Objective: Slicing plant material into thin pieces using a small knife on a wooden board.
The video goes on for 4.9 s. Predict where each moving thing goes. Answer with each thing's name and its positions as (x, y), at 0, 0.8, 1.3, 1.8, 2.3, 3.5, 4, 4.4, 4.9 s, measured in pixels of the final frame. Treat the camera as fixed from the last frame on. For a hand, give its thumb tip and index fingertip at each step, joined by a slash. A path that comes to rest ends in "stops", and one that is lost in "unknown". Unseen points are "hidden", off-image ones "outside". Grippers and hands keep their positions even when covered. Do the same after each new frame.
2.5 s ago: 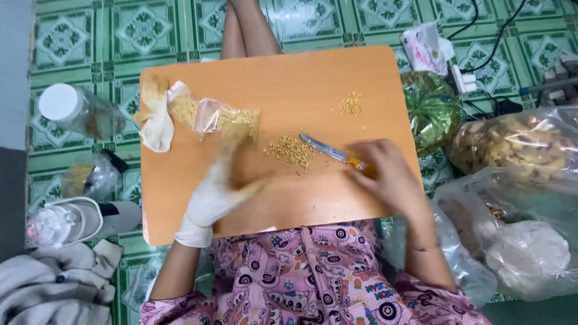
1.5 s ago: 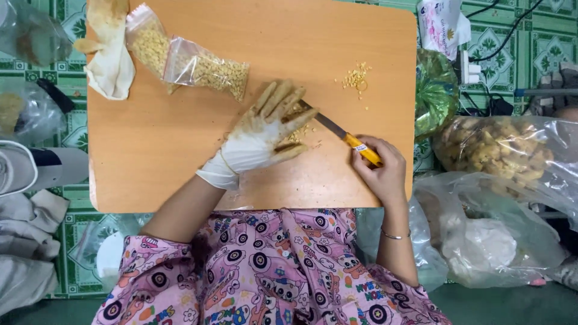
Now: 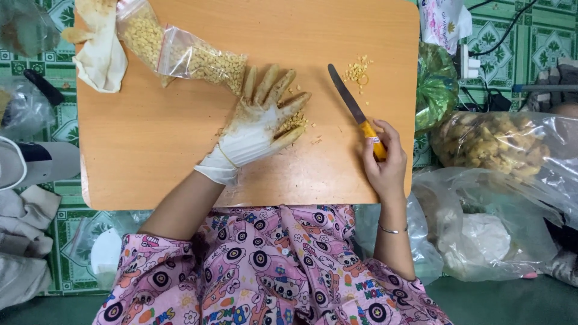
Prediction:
small knife with yellow-orange handle: (360, 117) (366, 118) (346, 128) (340, 129) (363, 117) (345, 130) (352, 129) (364, 123) (356, 124)
left hand: (301, 127)/(311, 92) (301, 139)/(308, 98) (294, 126)/(297, 81) (297, 124)/(286, 64) (292, 116)/(280, 64) (309, 127)/(318, 89) (307, 125)/(312, 86) (307, 127)/(311, 86) (360, 87)/(365, 81)
right hand: (369, 140)/(377, 121) (375, 137)/(374, 123) (358, 148)/(356, 132) (352, 148)/(351, 131) (370, 139)/(375, 124) (359, 148)/(356, 132) (363, 148)/(366, 129) (375, 143)/(379, 126) (365, 143)/(369, 125)

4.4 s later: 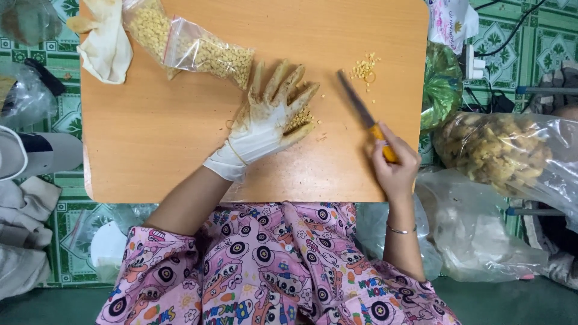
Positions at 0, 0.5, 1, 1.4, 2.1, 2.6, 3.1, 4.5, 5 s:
small knife with yellow-orange handle: (369, 122) (362, 122) (360, 123) (368, 118) (355, 120) (344, 128) (346, 129) stops
left hand: (312, 124)/(317, 83) (366, 85)/(371, 79) (367, 74)/(368, 67) (324, 7)/outside (309, 120)/(312, 93) (293, 104)/(304, 77) (294, 107)/(310, 81) (298, 109)/(316, 89) (299, 112)/(312, 86)
right hand: (379, 142)/(384, 125) (369, 142)/(375, 124) (368, 144)/(373, 124) (374, 138)/(382, 120) (365, 137)/(367, 120) (358, 146)/(359, 129) (359, 145)/(360, 129) (361, 148)/(361, 133) (362, 148)/(360, 130)

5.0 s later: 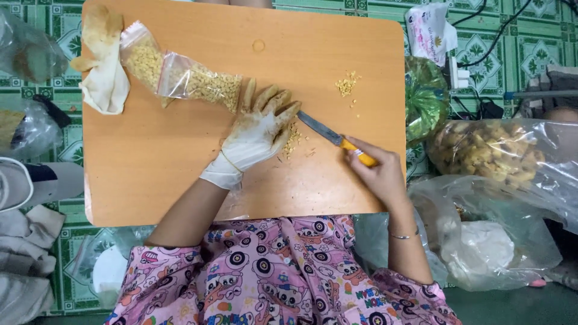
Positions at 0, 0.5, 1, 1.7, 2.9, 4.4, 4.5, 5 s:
small knife with yellow-orange handle: (337, 139) (344, 132) (354, 126) (335, 133) (330, 136) (335, 137) (333, 134) (343, 127)
left hand: (290, 128)/(300, 103) (286, 129)/(294, 96) (287, 121)/(299, 95) (279, 119)/(285, 106) (288, 117)/(295, 95) (290, 122)/(296, 95) (274, 112)/(293, 86) (275, 114)/(292, 89)
right hand: (351, 158)/(348, 141) (356, 151)/(357, 134) (363, 146)/(366, 130) (348, 152)/(347, 139) (345, 153)/(343, 141) (347, 153)/(349, 140) (346, 150)/(347, 139) (354, 144)/(359, 132)

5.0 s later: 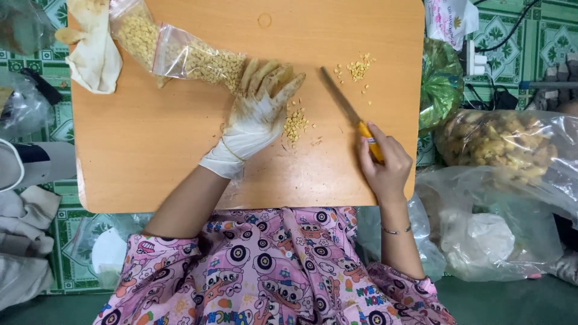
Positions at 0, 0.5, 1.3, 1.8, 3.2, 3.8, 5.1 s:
small knife with yellow-orange handle: (355, 118) (364, 115) (339, 126) (339, 127) (340, 127) (340, 125) (366, 108)
left hand: (282, 101)/(302, 75) (292, 107)/(308, 88) (286, 107)/(306, 81) (288, 108)/(304, 82) (295, 114)/(309, 85) (291, 113)/(303, 83) (293, 107)/(306, 100)
right hand: (365, 137)/(372, 124) (373, 139)/(379, 125) (353, 144)/(353, 129) (353, 144)/(352, 129) (352, 142)/(350, 127) (352, 141)/(353, 130) (373, 133)/(382, 125)

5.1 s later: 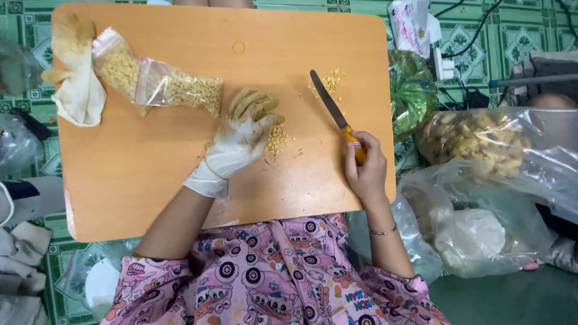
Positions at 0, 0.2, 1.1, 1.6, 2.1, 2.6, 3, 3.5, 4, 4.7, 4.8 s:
small knife with yellow-orange handle: (340, 121) (336, 121) (332, 122) (325, 130) (316, 136) (316, 136) (315, 136) (315, 135) (318, 132) (321, 133) (315, 145)
left hand: (271, 126)/(282, 119) (267, 125)/(279, 114) (275, 138)/(277, 128) (261, 119)/(277, 97) (268, 124)/(278, 102) (267, 126)/(277, 105) (261, 126)/(277, 104) (266, 124)/(276, 97) (261, 125)/(278, 98) (266, 133)/(281, 104) (264, 131)/(279, 102)
right hand: (350, 143)/(357, 135) (348, 144)/(353, 133) (344, 142)/(343, 126) (334, 145)/(336, 134) (328, 149)/(330, 139) (328, 148)/(328, 137) (328, 149)/(327, 137) (327, 149)/(329, 136) (330, 141)/(330, 132) (335, 143)/(336, 134) (328, 159)/(330, 147)

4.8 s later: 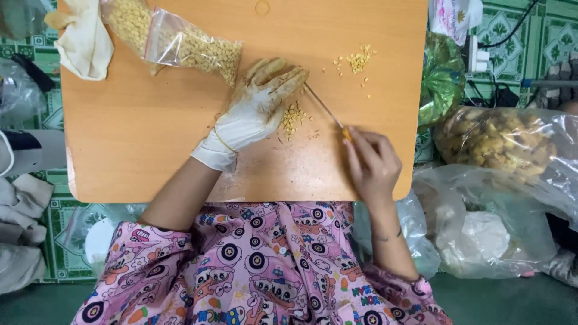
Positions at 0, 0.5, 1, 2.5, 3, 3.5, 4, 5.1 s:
small knife with yellow-orange handle: (337, 123) (327, 122) (325, 123) (325, 125) (333, 122) (343, 122) (341, 116) (369, 103)
left hand: (283, 101)/(304, 69) (289, 100)/(311, 62) (286, 100)/(308, 61) (291, 93)/(304, 69) (295, 94)/(308, 68) (277, 86)/(292, 54) (273, 86)/(292, 56) (273, 89)/(291, 58)
right hand: (348, 140)/(353, 127) (332, 141)/(339, 127) (328, 139)/(332, 126) (329, 142)/(333, 129) (343, 136)/(343, 126) (353, 138)/(357, 125) (351, 132)/(354, 120) (374, 123)/(379, 110)

